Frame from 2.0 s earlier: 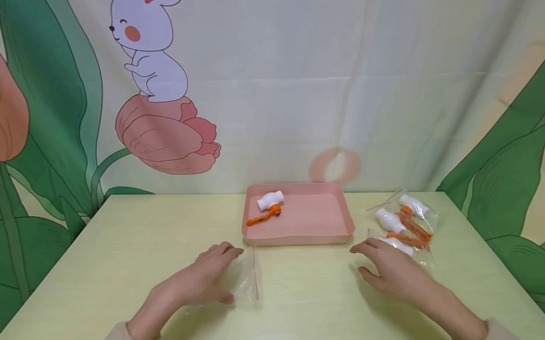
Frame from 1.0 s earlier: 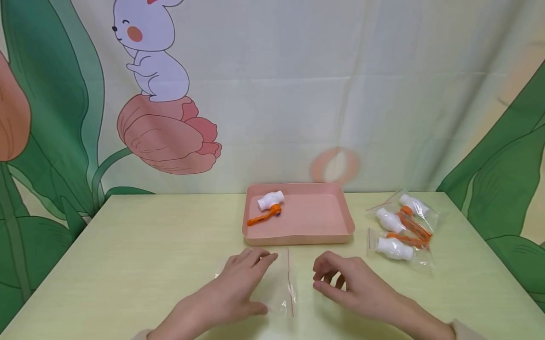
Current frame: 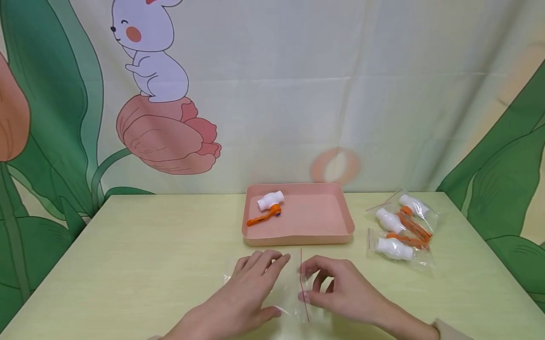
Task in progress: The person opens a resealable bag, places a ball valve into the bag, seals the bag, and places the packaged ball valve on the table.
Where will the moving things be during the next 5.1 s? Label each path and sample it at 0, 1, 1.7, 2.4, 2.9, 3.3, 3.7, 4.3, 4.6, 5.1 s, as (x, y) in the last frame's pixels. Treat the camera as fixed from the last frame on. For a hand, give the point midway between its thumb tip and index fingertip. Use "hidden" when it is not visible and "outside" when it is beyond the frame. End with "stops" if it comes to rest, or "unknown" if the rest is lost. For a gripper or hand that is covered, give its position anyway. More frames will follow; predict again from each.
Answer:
clear resealable bag with red strip: (268, 286) (272, 285) (276, 285) (278, 288) (278, 287) (279, 285) (278, 281) (279, 279) (279, 279) (276, 282)
left hand: (278, 271) (281, 265) (274, 267) (273, 269) (275, 267) (276, 268) (269, 267) stops
right hand: (290, 272) (290, 273) (292, 268) (300, 266) (295, 266) (292, 264) (291, 261) (292, 258) (291, 259) (301, 256)

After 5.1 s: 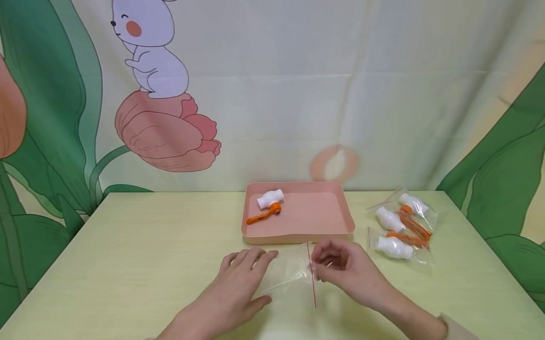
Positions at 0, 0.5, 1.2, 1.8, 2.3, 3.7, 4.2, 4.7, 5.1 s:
clear resealable bag with red strip: (276, 280) (276, 282) (279, 285) (278, 291) (280, 294) (281, 299) stops
white ball valve with orange handle: (269, 205) (269, 205) (269, 205) (269, 205) (269, 205) (273, 215) (275, 214) (277, 212) (280, 207)
left hand: (268, 264) (268, 265) (270, 269) (269, 273) (270, 275) (270, 279) stops
right hand: (301, 254) (305, 234) (293, 221) (286, 208) (278, 201) (275, 208) (282, 204) (282, 202) (282, 196)

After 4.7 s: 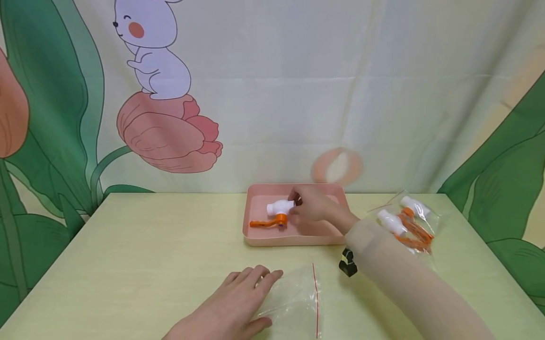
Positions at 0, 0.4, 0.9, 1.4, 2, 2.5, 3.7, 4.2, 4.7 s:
clear resealable bag with red strip: (281, 302) (279, 303) (274, 300) (267, 290) (258, 278) (255, 273) (262, 275) (267, 276) (270, 277)
white ball valve with orange handle: (278, 213) (281, 209) (289, 209) (302, 212) (322, 220) (326, 231) (311, 249) (308, 255) (299, 259)
left hand: (270, 282) (269, 282) (266, 280) (260, 271) (251, 260) (250, 257) (258, 258) (261, 258) (265, 259)
right hand: (283, 203) (283, 198) (290, 198) (304, 201) (322, 207) (327, 215) (314, 230) (310, 236) (303, 238)

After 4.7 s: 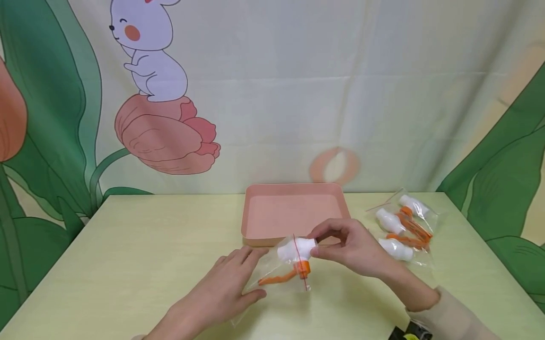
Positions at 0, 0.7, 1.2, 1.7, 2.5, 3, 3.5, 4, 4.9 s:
clear resealable bag with red strip: (268, 278) (274, 274) (278, 274) (281, 274) (273, 263) (276, 263) (280, 264) (295, 271) (296, 272)
white ball valve with orange handle: (296, 259) (290, 262) (285, 265) (282, 267) (274, 253) (278, 256) (280, 259) (296, 268) (293, 268)
left hand: (263, 259) (268, 259) (273, 260) (278, 255) (267, 246) (271, 247) (275, 247) (274, 237) (262, 239)
right hand: (301, 238) (294, 241) (289, 245) (285, 247) (300, 251) (297, 246) (297, 239) (298, 242) (307, 244)

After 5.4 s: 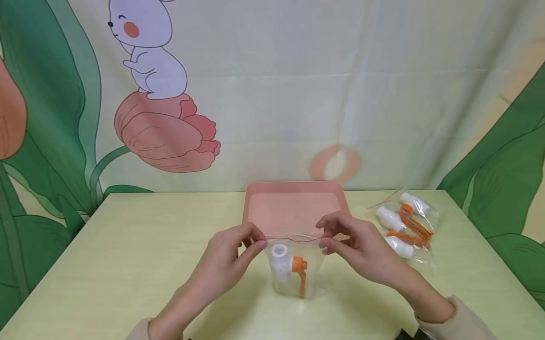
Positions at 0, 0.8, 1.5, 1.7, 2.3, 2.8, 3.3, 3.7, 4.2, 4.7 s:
clear resealable bag with red strip: (295, 267) (296, 268) (301, 272) (300, 272) (301, 275) stops
white ball valve with orange handle: (290, 265) (292, 273) (299, 279) (298, 279) (300, 281) (300, 281) (302, 280) stops
left hand: (260, 237) (264, 239) (268, 245) (268, 245) (272, 248) (274, 248) (277, 249) (283, 250) stops
right hand: (309, 231) (308, 239) (306, 242) (303, 243) (301, 244) (298, 246) (294, 247) stops

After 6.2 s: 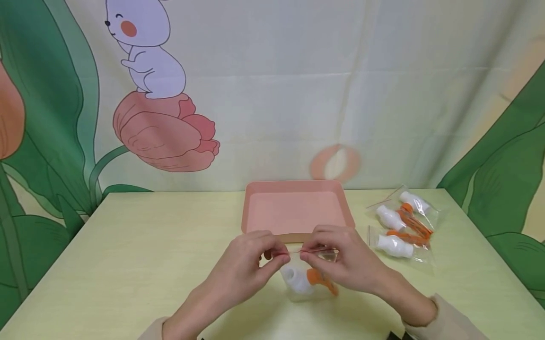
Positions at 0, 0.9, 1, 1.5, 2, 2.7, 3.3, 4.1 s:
clear resealable bag with red strip: (306, 275) (307, 275) (307, 275) (306, 275) (304, 274) (303, 269) (302, 270) (291, 256)
white ball valve with orange handle: (307, 280) (309, 279) (309, 279) (306, 279) (304, 279) (300, 274) (298, 276) (289, 265)
left hand: (280, 249) (283, 251) (282, 251) (280, 249) (277, 248) (273, 244) (270, 246) (268, 236)
right hand: (293, 248) (294, 249) (296, 249) (298, 247) (303, 244) (313, 239) (319, 235) (302, 252)

